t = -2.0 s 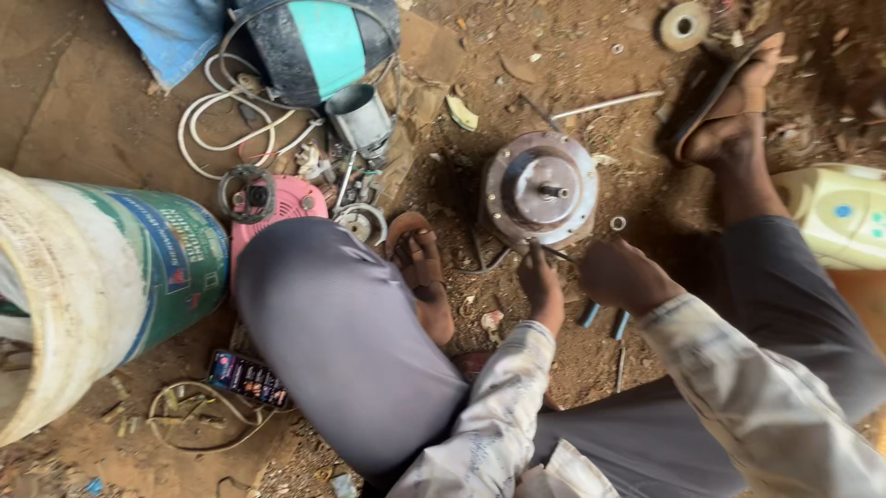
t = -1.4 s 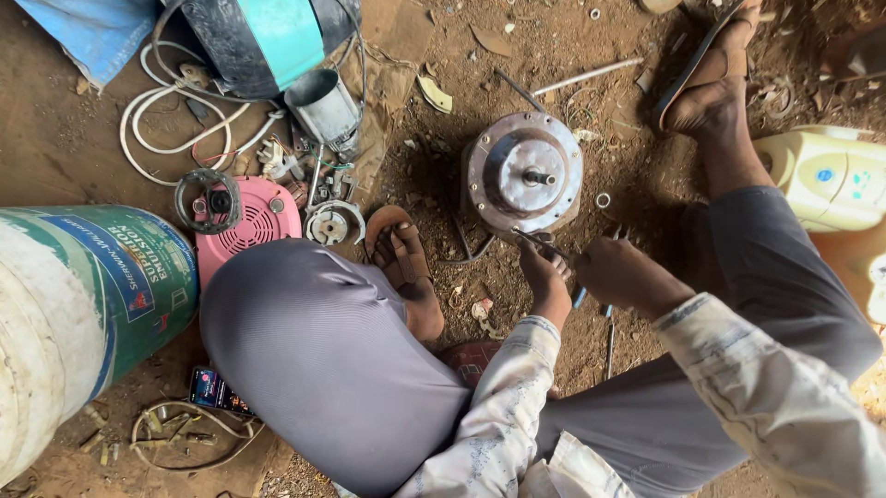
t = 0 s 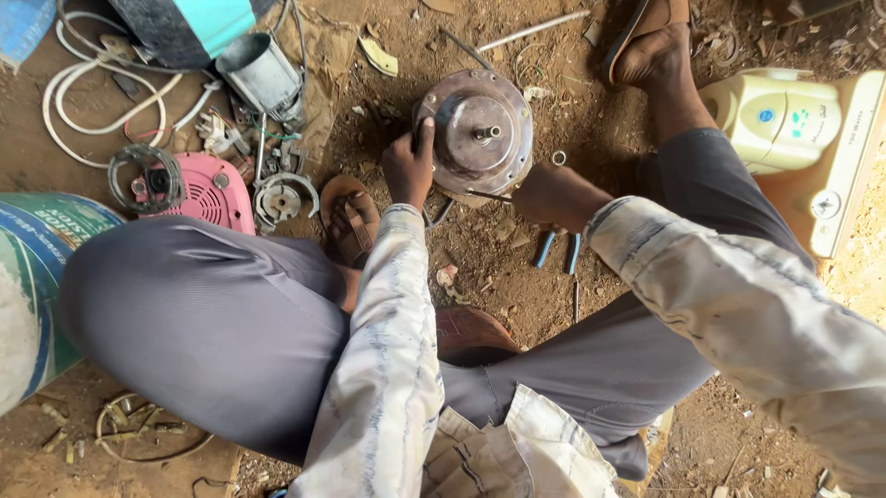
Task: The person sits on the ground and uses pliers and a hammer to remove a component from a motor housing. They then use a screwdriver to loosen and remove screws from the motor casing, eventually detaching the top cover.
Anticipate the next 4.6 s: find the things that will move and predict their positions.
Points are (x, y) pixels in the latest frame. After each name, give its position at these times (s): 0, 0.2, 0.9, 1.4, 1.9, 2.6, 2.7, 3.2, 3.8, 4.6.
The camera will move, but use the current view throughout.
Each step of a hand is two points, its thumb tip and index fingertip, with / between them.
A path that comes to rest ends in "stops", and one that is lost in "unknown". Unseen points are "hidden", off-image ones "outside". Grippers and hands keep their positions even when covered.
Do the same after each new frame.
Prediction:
long thin screwdriver: (508, 199) (508, 196) (507, 194) (496, 188) (486, 189) hidden hidden hidden (490, 201) (499, 199)
left hand: (428, 121)/(424, 148) (420, 131)/(426, 152) (418, 131)/(427, 150) (421, 128)/(426, 143) (423, 126)/(428, 147) (406, 153)/(417, 167) (411, 179)/(425, 184) (466, 197)/(467, 174) (476, 199)/(466, 187) (478, 199)/(474, 197)
right hand: (539, 222)/(548, 219) (539, 220)/(547, 208) (535, 218)/(542, 215) (514, 207)/(533, 210) (516, 203)/(527, 205) (505, 210)/(512, 214) (502, 198)/(503, 195) (499, 207)/(500, 193) (510, 218)/(517, 215) (529, 205)/(535, 210)

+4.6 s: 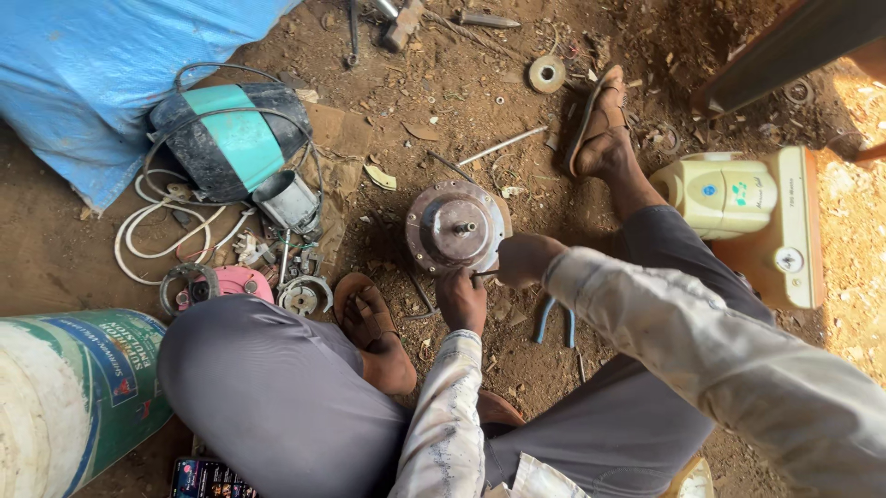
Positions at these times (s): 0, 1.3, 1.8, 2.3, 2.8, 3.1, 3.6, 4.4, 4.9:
long thin screwdriver: (491, 273) hidden hidden (482, 274) (551, 278) (547, 274) (548, 274) (545, 295) (537, 292)
left hand: (475, 276)/(471, 274) (470, 280)/(470, 269) (473, 279)/(469, 270) (470, 280)/(468, 273) (476, 280)/(474, 277) (468, 288)/(466, 277) (467, 285)/(474, 268) (501, 274)/(504, 288) (502, 279)/(504, 269)
right hand: (517, 275)/(524, 279) (498, 289)/(503, 288) (501, 287)/(503, 286) (510, 279)/(517, 279) (568, 293)/(569, 314) (564, 283)/(571, 308) (562, 283)/(567, 309) (555, 307)/(560, 305) (550, 304)/(560, 313)

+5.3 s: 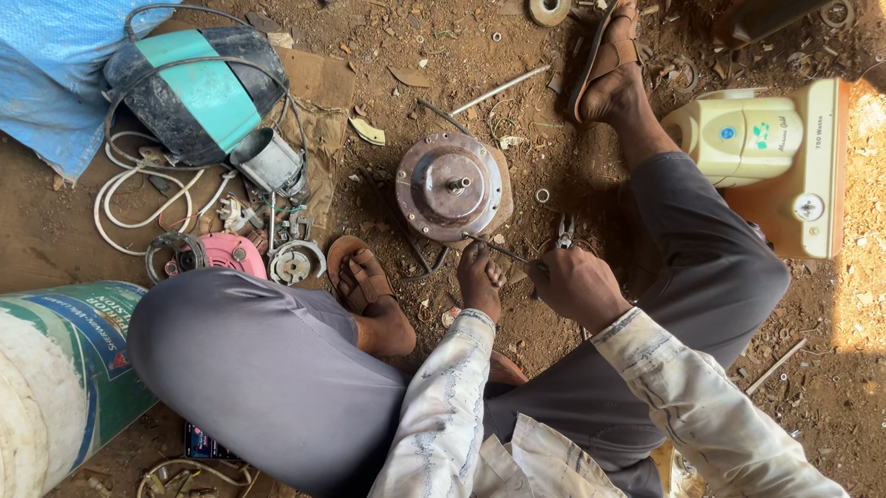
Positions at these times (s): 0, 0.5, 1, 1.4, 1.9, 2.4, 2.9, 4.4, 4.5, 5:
long thin screwdriver: (521, 259) (514, 258) (479, 239) (496, 235) (474, 234) (470, 230) (464, 232) (502, 236) (515, 238) (539, 233)
left hand: (483, 244)/(489, 235) (479, 247)/(486, 240) (420, 206)/(422, 219) (412, 193)/(422, 211) (413, 193)/(423, 210) (411, 191)/(421, 208) (412, 191)/(424, 210) (466, 239)/(456, 230) (466, 239)/(457, 230) (481, 253)/(502, 257)
right hand: (530, 268)/(548, 281) (523, 264)/(546, 286) (499, 249)/(514, 255) (514, 248)/(529, 249) (499, 251)/(509, 254) (503, 239)/(504, 232) (498, 240)/(493, 227) (516, 239)/(515, 222) (535, 244)/(540, 233) (550, 259)/(557, 258)

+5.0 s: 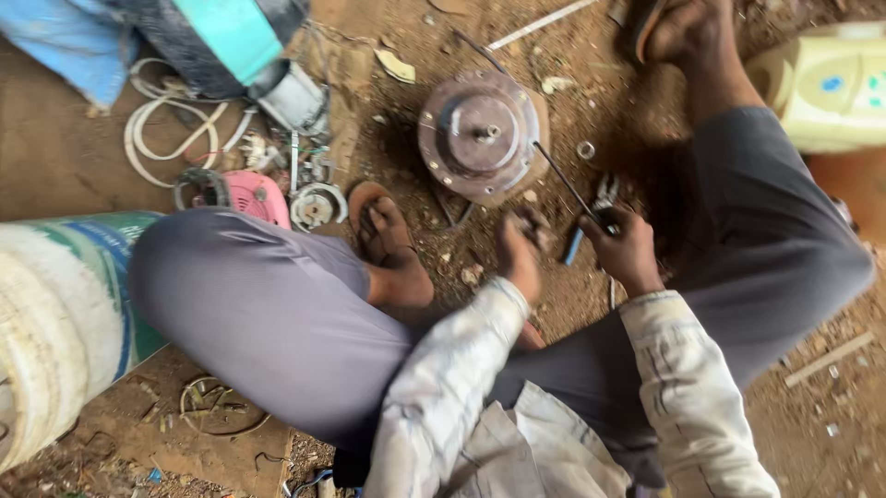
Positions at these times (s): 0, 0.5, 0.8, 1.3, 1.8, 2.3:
long thin screwdriver: (574, 194) (572, 195) (586, 214) (579, 209) (589, 173) (587, 147)
left hand: (508, 211)/(530, 216) (357, 355)/(345, 329) (240, 305)/(180, 280) (452, 86)/(365, 49) (490, 117)/(444, 78) (480, 104)/(469, 85)
right hand: (583, 222)/(592, 222) (578, 220)/(589, 222) (587, 228)/(596, 220) (589, 231)/(597, 224) (597, 194)/(603, 190) (605, 161)/(611, 155)

